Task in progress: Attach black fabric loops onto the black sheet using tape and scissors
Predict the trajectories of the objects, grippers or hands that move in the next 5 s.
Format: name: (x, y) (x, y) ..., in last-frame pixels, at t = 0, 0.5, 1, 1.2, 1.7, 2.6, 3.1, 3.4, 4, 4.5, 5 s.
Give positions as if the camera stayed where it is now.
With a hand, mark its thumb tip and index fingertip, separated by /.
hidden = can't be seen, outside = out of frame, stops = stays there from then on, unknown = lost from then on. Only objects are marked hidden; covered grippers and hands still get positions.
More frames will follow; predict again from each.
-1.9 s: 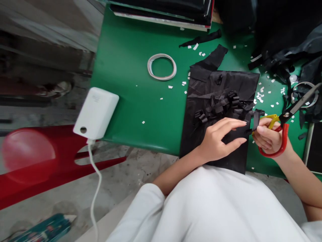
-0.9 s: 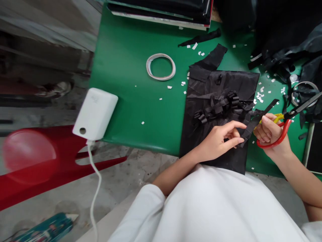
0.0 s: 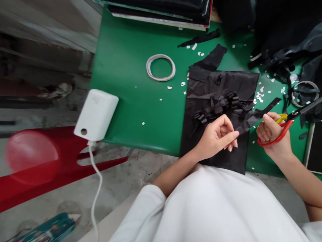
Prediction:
red and yellow scissors: (289, 118) (286, 123) (261, 147) (255, 149) (254, 149) (260, 137) (254, 137) (262, 131) (265, 129) (261, 125) (247, 128)
black fabric strip: (256, 118) (253, 118) (241, 131) (241, 128) (240, 128) (224, 114) (234, 118) (240, 120) (238, 117) (235, 126) (232, 127)
left hand: (243, 133)/(231, 132) (241, 135)/(243, 138) (238, 134)/(242, 137) (236, 133)/(241, 139) (242, 131)/(239, 140) (221, 117)/(227, 123) (227, 124)/(235, 132) (232, 125)/(235, 135) (229, 120)/(228, 133) (221, 120)/(226, 111) (222, 126)/(218, 113)
right hand: (262, 115)/(266, 119) (255, 119)/(261, 120) (251, 128)/(242, 131) (246, 131)/(242, 134) (252, 128)/(245, 130) (290, 153)/(257, 160) (279, 143)/(256, 165) (291, 140)/(264, 160) (273, 129)/(272, 154) (242, 130)/(247, 131) (239, 132)/(247, 135)

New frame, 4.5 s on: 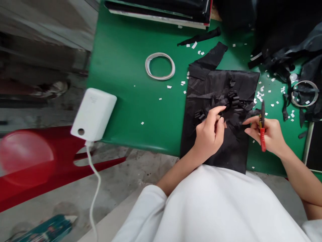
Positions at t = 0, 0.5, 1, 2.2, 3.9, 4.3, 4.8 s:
red and yellow scissors: (262, 124) (247, 127) (231, 133) (264, 115) hidden (274, 125) (274, 121)
black fabric strip: hidden hidden hidden (244, 107) hidden (241, 120) (242, 127)
left hand: (222, 119)/(227, 110) (222, 125)/(218, 112) (222, 115)/(225, 105) (219, 112)/(227, 108) (223, 122)/(229, 129) (233, 132)/(237, 117) (237, 144)/(234, 131)
right hand: (243, 130)/(247, 131) (240, 131)/(247, 135) (237, 131)/(233, 129) (252, 113)/(258, 120) unknown

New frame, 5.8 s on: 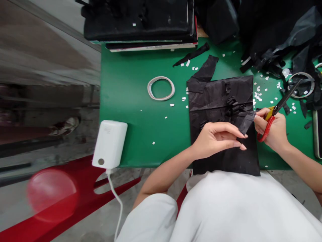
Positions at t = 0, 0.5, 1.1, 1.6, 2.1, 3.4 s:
red and yellow scissors: (274, 113) (264, 122) (264, 126) (263, 129) (267, 129) (257, 140)
black fabric strip: (246, 123) (243, 123) (238, 123) (242, 124) (244, 120) (217, 117)
left hand: (242, 148)/(243, 140) (243, 135)/(243, 119) (245, 134)/(237, 113) (244, 135)/(238, 123) (244, 134)/(245, 132) (225, 117)/(221, 127)
right hand: (249, 117)/(257, 119) (241, 129)/(245, 129) (239, 132)/(240, 131) (237, 135)/(244, 136) (239, 135)/(245, 136) (281, 168)/(258, 151)

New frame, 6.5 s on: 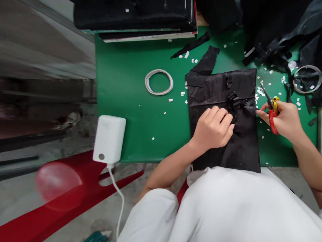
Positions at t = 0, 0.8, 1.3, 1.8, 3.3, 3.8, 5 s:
red and yellow scissors: (272, 109) (271, 121) (273, 117) (276, 113) (276, 113) (281, 111) (283, 112)
black fabric strip: (259, 112) (248, 133) (246, 129) (247, 127) (246, 123) (253, 124) (253, 131)
left hand: (233, 125)/(228, 121) (240, 131)/(244, 125) (235, 126)/(238, 122) (231, 124)/(242, 125) (242, 131)/(236, 135) (242, 130)/(236, 134) (240, 130)/(241, 131)
right hand: (254, 113)/(263, 115) (248, 134)/(252, 140) (254, 131)/(254, 136) (255, 127)/(255, 131) (256, 130)/(243, 126) (258, 122)/(253, 129) (264, 125)/(265, 142)

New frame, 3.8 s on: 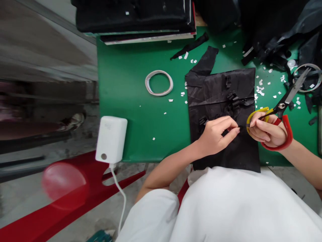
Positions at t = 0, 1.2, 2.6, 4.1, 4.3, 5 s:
red and yellow scissors: (279, 110) (281, 111) (283, 114) (252, 129) (252, 129) (263, 122)
black fabric strip: (252, 124) (251, 131) (249, 125) (224, 108) (229, 113) (240, 117)
left hand: (240, 129)/(235, 134) (239, 129)/(240, 130) (236, 125)/(235, 126) (225, 115)/(216, 118) (230, 121)/(223, 123) (232, 124)/(227, 126)
right hand: (256, 121)/(251, 128) (262, 124)/(264, 141) (267, 132)/(262, 140) (271, 129)/(248, 158) (270, 128)/(250, 160) (289, 117)/(260, 154)

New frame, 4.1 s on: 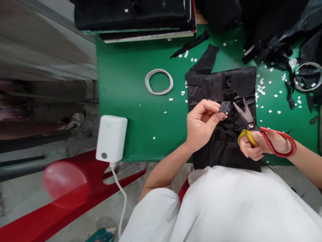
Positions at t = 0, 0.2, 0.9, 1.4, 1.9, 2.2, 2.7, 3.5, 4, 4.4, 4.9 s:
red and yellow scissors: (253, 128) (253, 128) (264, 121) (267, 123) (265, 122) (268, 122) (270, 111) (275, 96) (276, 101) (279, 106) (279, 106)
black fabric strip: (225, 107) (230, 113) (241, 116) (241, 119) (240, 117) (240, 113) (234, 121) (241, 122) (241, 122) hidden hidden
left hand: (226, 114)/(217, 117) (231, 120)/(224, 123) (233, 123)/(228, 125) (237, 120)/(225, 120) (237, 123)/(223, 122) (237, 121)/(223, 121) (234, 124)/(234, 123) (228, 120)/(229, 121) (226, 117)/(228, 118) (226, 118)/(229, 118) (185, 95)/(188, 89)
right hand: (273, 128)/(249, 157) (272, 127)/(251, 159) (291, 116)/(261, 153) (305, 119)/(267, 151) (286, 117)/(269, 154) (286, 117)/(271, 153) (256, 112)/(276, 119) (273, 103)/(283, 98) (266, 104)/(265, 99) (235, 123)/(237, 113) (233, 126)/(233, 125)

